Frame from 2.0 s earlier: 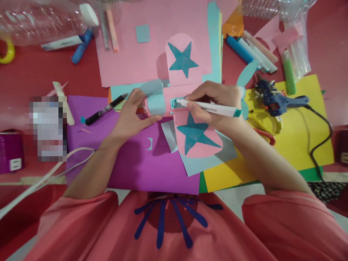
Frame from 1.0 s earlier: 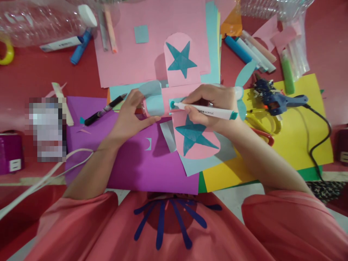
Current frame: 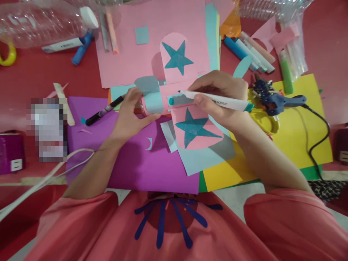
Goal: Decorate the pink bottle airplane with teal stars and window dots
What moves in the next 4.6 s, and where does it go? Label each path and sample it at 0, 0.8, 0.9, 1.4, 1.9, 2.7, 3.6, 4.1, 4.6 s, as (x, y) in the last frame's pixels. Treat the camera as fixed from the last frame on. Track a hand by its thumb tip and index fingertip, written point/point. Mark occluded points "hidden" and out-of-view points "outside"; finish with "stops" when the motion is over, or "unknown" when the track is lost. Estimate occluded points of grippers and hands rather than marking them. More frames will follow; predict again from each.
white marker with teal end: (215, 100) (219, 103) (219, 102) (212, 103) (211, 106) (211, 102) stops
right hand: (190, 96)/(189, 100) (190, 101)/(190, 104) (190, 101)/(190, 104) (187, 102)/(190, 106) (184, 107)/(187, 110) (186, 102)/(188, 106) stops

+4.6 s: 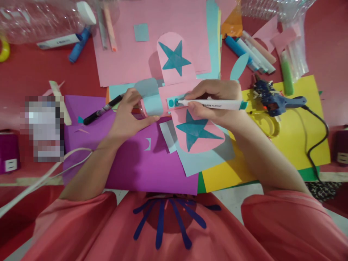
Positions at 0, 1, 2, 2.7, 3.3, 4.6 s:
white marker with teal end: (212, 104) (213, 105) (217, 100) stops
left hand: (162, 119)/(156, 94) (161, 118)/(155, 96) (158, 119)/(153, 93) (159, 118)/(152, 100) (159, 118)/(153, 97) (158, 118)/(153, 95)
right hand: (186, 105)/(186, 107) (185, 106)/(188, 110) (187, 100)/(190, 100) (187, 104)/(188, 106) (188, 97)/(190, 100) (187, 99)/(189, 102)

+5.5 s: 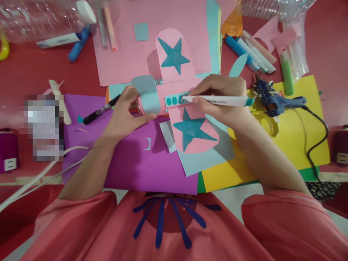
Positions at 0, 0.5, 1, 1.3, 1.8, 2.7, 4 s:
left hand: (158, 119)/(153, 96) (158, 119)/(154, 92) (158, 120)/(153, 95) (159, 119)/(154, 93) (159, 119)/(154, 94) (153, 119)/(148, 87) (152, 118)/(147, 88)
right hand: (187, 100)/(189, 102) (189, 98)/(191, 102) (190, 102)/(192, 106) (189, 97)/(192, 99) (191, 102)/(193, 107) (191, 96)/(194, 99) (192, 95)/(197, 101)

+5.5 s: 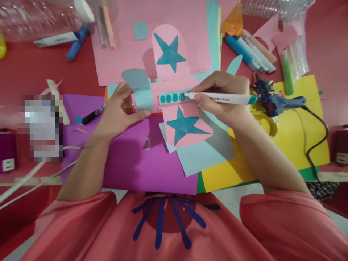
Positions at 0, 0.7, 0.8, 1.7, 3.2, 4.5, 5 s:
white marker with teal end: (220, 98) (221, 98) (221, 98) (231, 92) (232, 96) (232, 96) (229, 96)
right hand: (189, 96)/(192, 98) (189, 97)/(194, 99) (190, 96)/(194, 99) (198, 95)/(197, 94) (196, 97)/(201, 99) (194, 98)/(202, 99) (195, 97)/(199, 99)

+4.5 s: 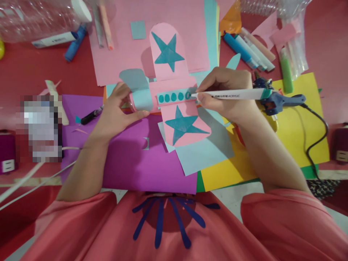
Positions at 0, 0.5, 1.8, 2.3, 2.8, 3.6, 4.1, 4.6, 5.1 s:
white marker with teal end: (231, 94) (227, 95) (240, 87) (232, 93) (230, 95) (233, 92) stops
right hand: (193, 97)/(201, 98) (193, 97)/(198, 98) (199, 91)/(207, 92) (196, 93)/(204, 96) (195, 98)/(201, 102) (194, 94)/(204, 95) (194, 98)/(203, 100) (194, 93)/(204, 95) (195, 97)/(203, 99)

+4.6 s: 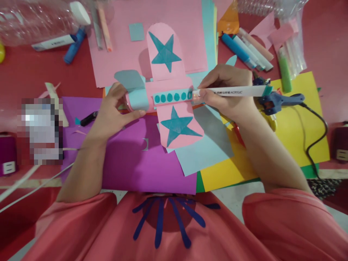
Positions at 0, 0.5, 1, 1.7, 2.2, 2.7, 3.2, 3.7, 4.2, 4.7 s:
pink bottle airplane with star wings: (170, 94) (170, 93) (170, 93) (179, 86) (189, 77) (174, 62) (195, 85) (196, 88) (198, 92) (198, 93)
white marker with teal end: (231, 91) (231, 93) (232, 91) (306, 39) (302, 51) (240, 109) (302, 106) (216, 84) (203, 92) (200, 93)
left hand: (147, 119)/(141, 87) (147, 120)/(141, 86) (147, 116)/(142, 86) (155, 110)/(146, 84) (168, 95)/(156, 62) (154, 87)/(137, 59) (175, 107)/(163, 82) (180, 110)/(170, 88) (180, 116)/(164, 97) (179, 116)/(166, 95)
right hand: (192, 93)/(202, 95) (193, 97)/(202, 100) (193, 93)/(201, 95) (266, 33)/(261, 22) (265, 37)/(239, 51) (221, 114)/(229, 111) (273, 97)/(266, 93) (185, 92)/(190, 94) (174, 96)/(182, 98) (175, 99)/(180, 99)

